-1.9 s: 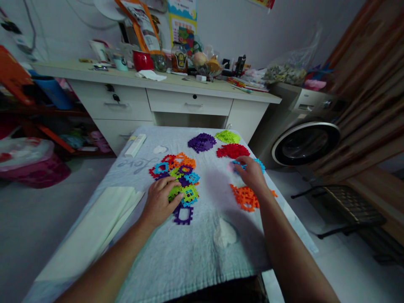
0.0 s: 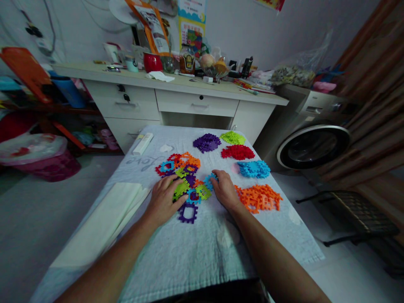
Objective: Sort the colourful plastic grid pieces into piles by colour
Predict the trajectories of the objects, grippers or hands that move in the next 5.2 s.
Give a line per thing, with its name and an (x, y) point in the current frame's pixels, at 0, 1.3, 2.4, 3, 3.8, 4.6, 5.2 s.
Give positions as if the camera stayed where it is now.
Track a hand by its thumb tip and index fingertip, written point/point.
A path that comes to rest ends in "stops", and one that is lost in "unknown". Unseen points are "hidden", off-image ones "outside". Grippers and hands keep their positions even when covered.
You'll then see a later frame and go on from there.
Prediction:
blue plastic grid piece: (210, 181) (240, 167) (237, 172) (234, 170) (234, 169) stops
right hand: (212, 178)/(211, 173) (238, 169)/(241, 163) (244, 173)/(240, 171) (238, 179)/(231, 175) (236, 176)/(230, 173) (235, 172)/(228, 167) (207, 177)/(200, 168)

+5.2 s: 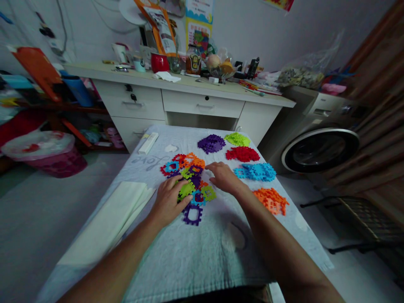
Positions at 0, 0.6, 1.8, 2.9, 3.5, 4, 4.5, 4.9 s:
purple plastic grid piece: (196, 170) (208, 166) (212, 146) (209, 144) (209, 144) hidden hidden hidden
orange plastic grid piece: (199, 163) (199, 163) (199, 163) (199, 163) (199, 162) (221, 163) (271, 194) (270, 198)
left hand: (190, 195)/(188, 184) (184, 187)/(181, 178) (185, 188)/(182, 178) (184, 187)/(182, 177) (182, 186)/(181, 176) (184, 186)/(182, 177) stops
right hand: (212, 178)/(205, 169) (212, 164)/(210, 159) (214, 151)/(212, 143) (201, 156)/(199, 154) (200, 166)/(200, 162) (220, 170)/(216, 159) (270, 200)/(262, 188) (268, 204)/(262, 191)

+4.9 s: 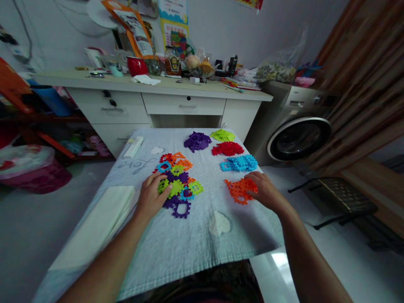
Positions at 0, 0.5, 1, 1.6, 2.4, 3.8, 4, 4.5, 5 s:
lime green open-frame grid piece: (196, 188) (196, 188) (194, 185) (196, 176) (202, 174) stops
left hand: (170, 185)/(167, 178) (172, 186)/(170, 179) (171, 186)/(170, 177) (170, 185)/(170, 177) (178, 211)/(173, 179) (179, 204)/(175, 179) stops
right hand: (249, 190)/(243, 180) (202, 188)/(198, 178) (193, 194)/(190, 181) (200, 175)/(198, 183) (201, 179)/(203, 169) stops

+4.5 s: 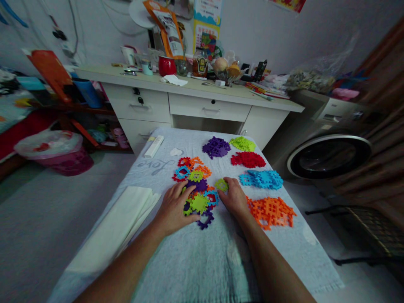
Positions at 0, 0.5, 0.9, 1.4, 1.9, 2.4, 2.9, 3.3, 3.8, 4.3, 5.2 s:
lime green open-frame grid piece: (221, 185) (221, 185) (225, 183) (251, 145) (248, 142) (246, 142) (247, 144) (247, 144) (247, 144) hidden hidden
right hand: (220, 190)/(223, 179) (220, 191)/(223, 179) (224, 188)/(225, 176) (249, 149)/(251, 141) (250, 146)/(252, 140) (251, 143)/(250, 139) (219, 161)/(217, 156) (212, 178)/(206, 167) (211, 178)/(205, 167) (210, 177)/(204, 171) (213, 170)/(208, 170)

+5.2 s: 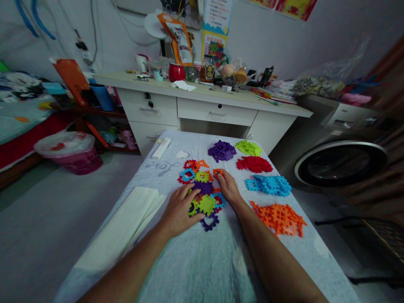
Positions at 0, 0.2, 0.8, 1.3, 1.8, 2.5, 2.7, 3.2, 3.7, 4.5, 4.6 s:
orange plastic grid piece: (218, 173) (218, 173) (219, 171) (234, 168) (265, 152) (274, 178) (285, 204) (294, 218) (292, 217) (292, 217) hidden
lime green solid grid piece: (207, 205) (207, 205) (207, 205) (207, 205) (207, 205) (207, 205) (207, 205) (207, 205) (208, 205) (221, 196) (221, 195)
left hand: (201, 214)/(200, 192) (201, 214)/(200, 192) (201, 213)/(201, 191) (201, 213)/(200, 191) (201, 213)/(200, 192) (201, 212)/(200, 191) (202, 212)/(201, 191) (203, 211)/(200, 191) (186, 203)/(193, 188) stops
right hand: (219, 174)/(214, 173) (218, 174)/(214, 174) (220, 174)/(216, 170) (238, 162)/(232, 161) (260, 152)/(261, 149) (270, 182)/(265, 170) (286, 211)/(274, 194) (293, 223)/(284, 206) (210, 220)/(204, 201) (228, 189)/(225, 186) (227, 190)/(224, 186)

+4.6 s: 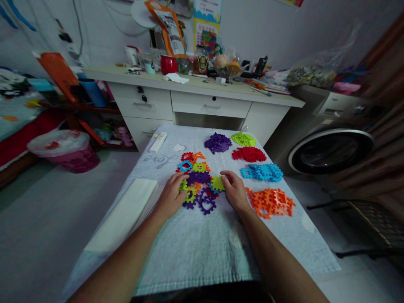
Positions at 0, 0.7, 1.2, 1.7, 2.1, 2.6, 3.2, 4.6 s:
lime green solid grid piece: (217, 183) (217, 184) (220, 183) (218, 183) (219, 184) (223, 177) (250, 140) (245, 137)
right hand: (222, 177)/(220, 175) (222, 177)/(219, 177) (224, 177)/(221, 176) (222, 191)/(219, 177) (219, 192)/(218, 179) (222, 184)/(223, 172) (251, 143)/(254, 138) (210, 163)/(207, 162)

